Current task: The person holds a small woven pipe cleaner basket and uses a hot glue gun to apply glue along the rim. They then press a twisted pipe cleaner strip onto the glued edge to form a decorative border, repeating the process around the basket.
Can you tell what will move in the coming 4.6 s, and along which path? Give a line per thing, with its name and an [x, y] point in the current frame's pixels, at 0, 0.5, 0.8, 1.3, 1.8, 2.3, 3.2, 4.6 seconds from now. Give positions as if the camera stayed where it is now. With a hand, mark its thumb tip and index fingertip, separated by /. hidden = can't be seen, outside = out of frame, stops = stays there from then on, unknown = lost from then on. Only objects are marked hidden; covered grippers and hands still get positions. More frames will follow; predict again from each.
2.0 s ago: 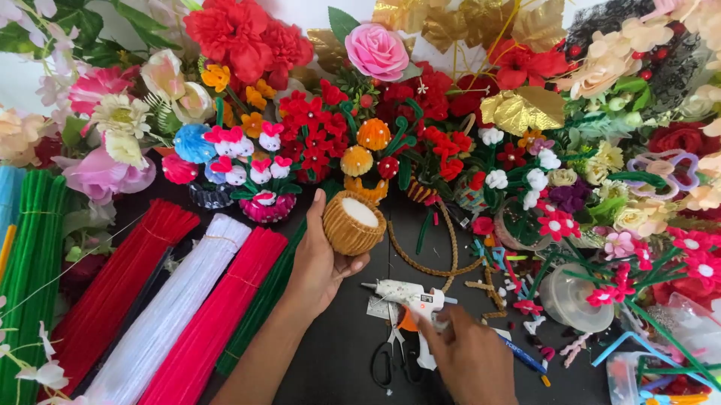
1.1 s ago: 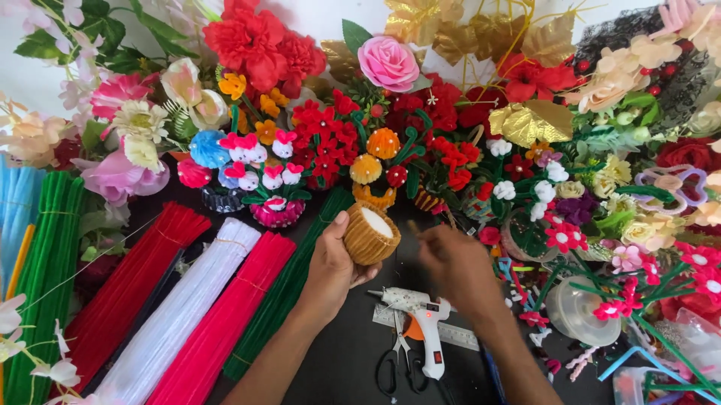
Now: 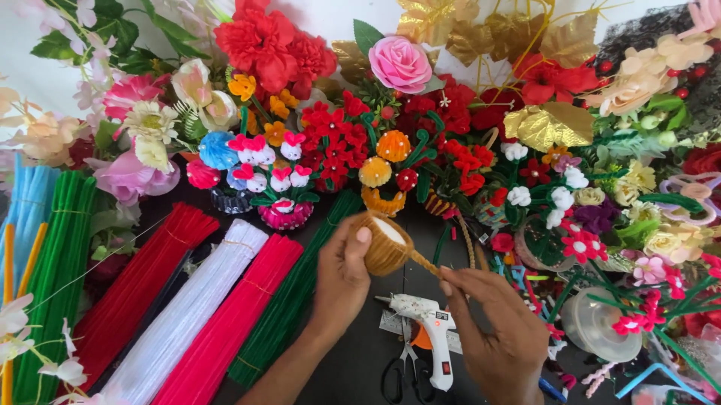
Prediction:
small woven brown pipe cleaner basket: [383, 244] [391, 248] [398, 253] [402, 253] [402, 253] [403, 255] stops
twisted brown pipe cleaner strip: [444, 277] [438, 279] [433, 275] [433, 272] [429, 270] [428, 268] [426, 268] [423, 270]
left hand: [364, 229]/[384, 221] [367, 230]/[387, 212] [372, 236]/[398, 223] [379, 236]/[401, 232] [377, 236]/[397, 221] [378, 236]/[399, 225] [402, 252]/[401, 227] [392, 246]/[400, 229]
right hand: [446, 288]/[448, 271] [438, 286]/[445, 278] [438, 285]/[442, 276] [439, 282]/[443, 275] [432, 279]/[436, 273] [432, 277]/[434, 269] [430, 279]/[432, 268] [425, 283]/[429, 272]

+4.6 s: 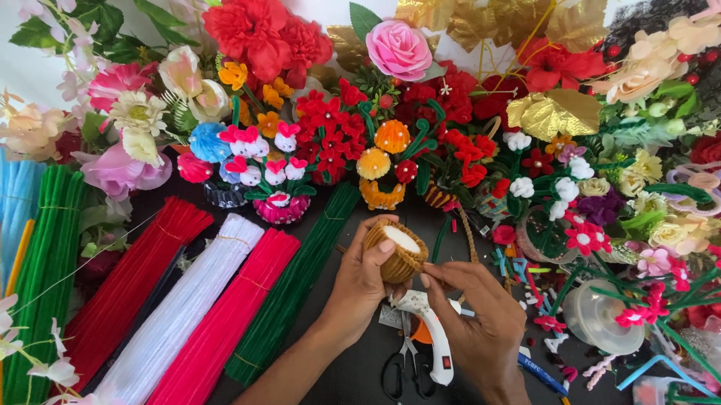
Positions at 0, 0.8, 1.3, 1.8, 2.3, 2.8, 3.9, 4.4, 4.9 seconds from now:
small woven brown pipe cleaner basket: [397, 252] [398, 252] [400, 255] [400, 256] [402, 261] [403, 265] [405, 278] stops
twisted brown pipe cleaner strip: [422, 266] [430, 269] [433, 272] [435, 271] [436, 278] [439, 283] [443, 295] [442, 301] [441, 301]
left hand: [391, 241]/[400, 224] [378, 233]/[406, 228] [376, 230]/[413, 231] [373, 230]/[417, 234] [379, 230]/[423, 240] [381, 234]/[427, 249] [381, 242]/[438, 264] [384, 247]/[439, 268] [384, 248]/[438, 270]
right hand: [425, 279]/[429, 268] [435, 281]/[435, 269] [439, 281]/[439, 270] [441, 280]/[437, 270] [441, 286]/[440, 278] [444, 292]/[444, 281] [450, 304]/[445, 291] [446, 309]/[444, 301] [448, 309]/[444, 300]

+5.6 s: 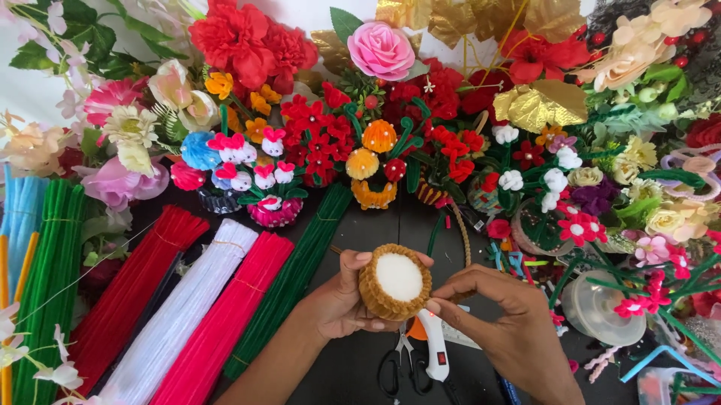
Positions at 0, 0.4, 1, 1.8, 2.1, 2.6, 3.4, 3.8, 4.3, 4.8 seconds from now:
small woven brown pipe cleaner basket: [395, 281] [394, 282] [395, 282] [395, 284] [395, 284] [396, 285] [399, 283] [407, 282] [403, 271] [404, 268]
twisted brown pipe cleaner strip: [429, 298] [428, 299] [428, 299] [428, 300] [428, 300] [428, 301] [432, 297] [438, 287] [431, 281] [432, 278]
left hand: [372, 250]/[427, 268] [373, 249]/[427, 268] [373, 249]/[427, 268] [376, 248]/[428, 270] [375, 250]/[428, 270] [374, 248]/[428, 271] [377, 240]/[434, 269] [382, 258]/[422, 266] [412, 280]/[413, 243] [413, 278]/[415, 253]
right hand: [433, 306]/[431, 299] [433, 306]/[429, 297] [434, 307]/[430, 298] [433, 306]/[428, 299] [432, 308]/[430, 299] [433, 308]/[432, 300] [436, 305]/[432, 295] [440, 291]/[439, 289] [434, 289]/[434, 280] [433, 284]/[429, 278]

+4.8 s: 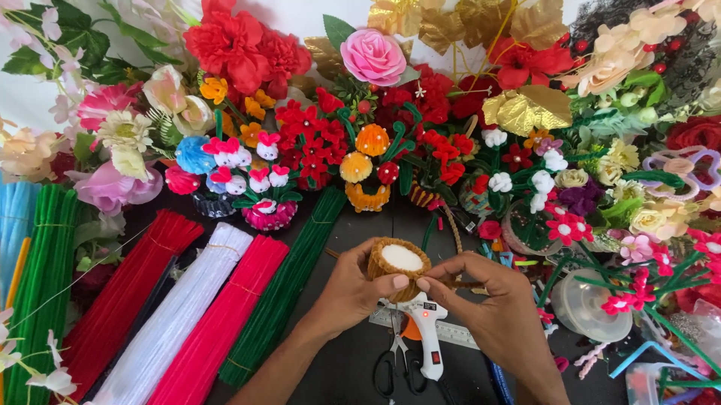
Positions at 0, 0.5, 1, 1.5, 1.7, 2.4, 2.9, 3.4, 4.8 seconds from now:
small woven brown pipe cleaner basket: [398, 269] [392, 260] [392, 261] [395, 262] [396, 262] [383, 253] [376, 248] [360, 235] [393, 263]
white hot glue gun: [424, 315] [424, 315] [424, 315] [424, 315] [424, 315] [424, 315] [416, 317] [458, 306] [444, 294]
twisted brown pipe cleaner strip: [425, 278] [431, 279] [436, 267] [428, 281] [411, 284] [400, 248] [393, 251] [368, 223] [434, 262]
left hand: [406, 278]/[408, 254] [398, 261]/[387, 238] [384, 244]/[393, 243] [388, 249]/[395, 242] [390, 250]/[395, 243] [355, 226]/[400, 238] [349, 223]/[394, 230] [327, 211]/[384, 223] [384, 240]/[403, 252]
right hand: [426, 283]/[422, 277] [429, 297]/[432, 280] [467, 298]/[478, 269] [456, 312]/[469, 300] [432, 326]/[440, 303] [423, 326]/[451, 316] [417, 344]/[436, 338] [457, 339]/[453, 316] [452, 307]/[441, 319]

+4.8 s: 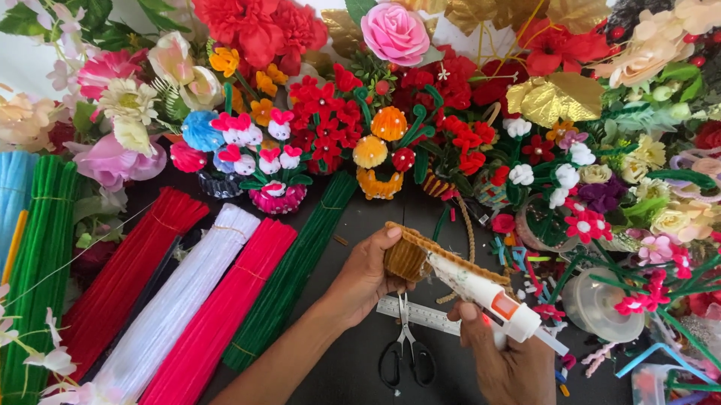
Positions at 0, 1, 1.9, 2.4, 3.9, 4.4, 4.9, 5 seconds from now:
white hot glue gun: [484, 296] [484, 292] [487, 294] [490, 296] [498, 300] [503, 300] stops
twisted brown pipe cleaner strip: [448, 255] [449, 254] [450, 255] [449, 255] [447, 253] [442, 252] [435, 252] [434, 252]
right hand: [468, 303]/[453, 314] [467, 302]/[462, 327] [466, 306]/[472, 292] [469, 308]/[471, 301] [473, 310]/[479, 298] [474, 310]/[474, 302] [476, 311]/[485, 294] [475, 311]/[485, 292]

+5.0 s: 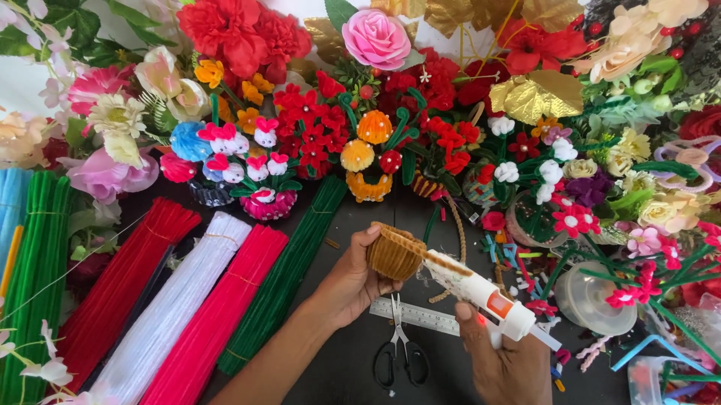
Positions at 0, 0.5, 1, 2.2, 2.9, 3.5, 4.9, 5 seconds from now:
twisted brown pipe cleaner strip: [422, 252] [415, 252] [406, 252] [390, 253] [377, 250] [363, 246] [344, 231] [340, 230]
left hand: [376, 225]/[409, 238] [373, 225]/[398, 238] [371, 224]/[398, 236] [366, 221]/[407, 236] [361, 220]/[414, 242] [351, 224]/[412, 244] [362, 232]/[405, 249] [355, 226]/[406, 248]
right hand: [464, 309]/[475, 290] [464, 312]/[473, 292] [465, 312]/[472, 293] [464, 316]/[468, 315] [465, 317]/[467, 312] [463, 319]/[466, 329] stops

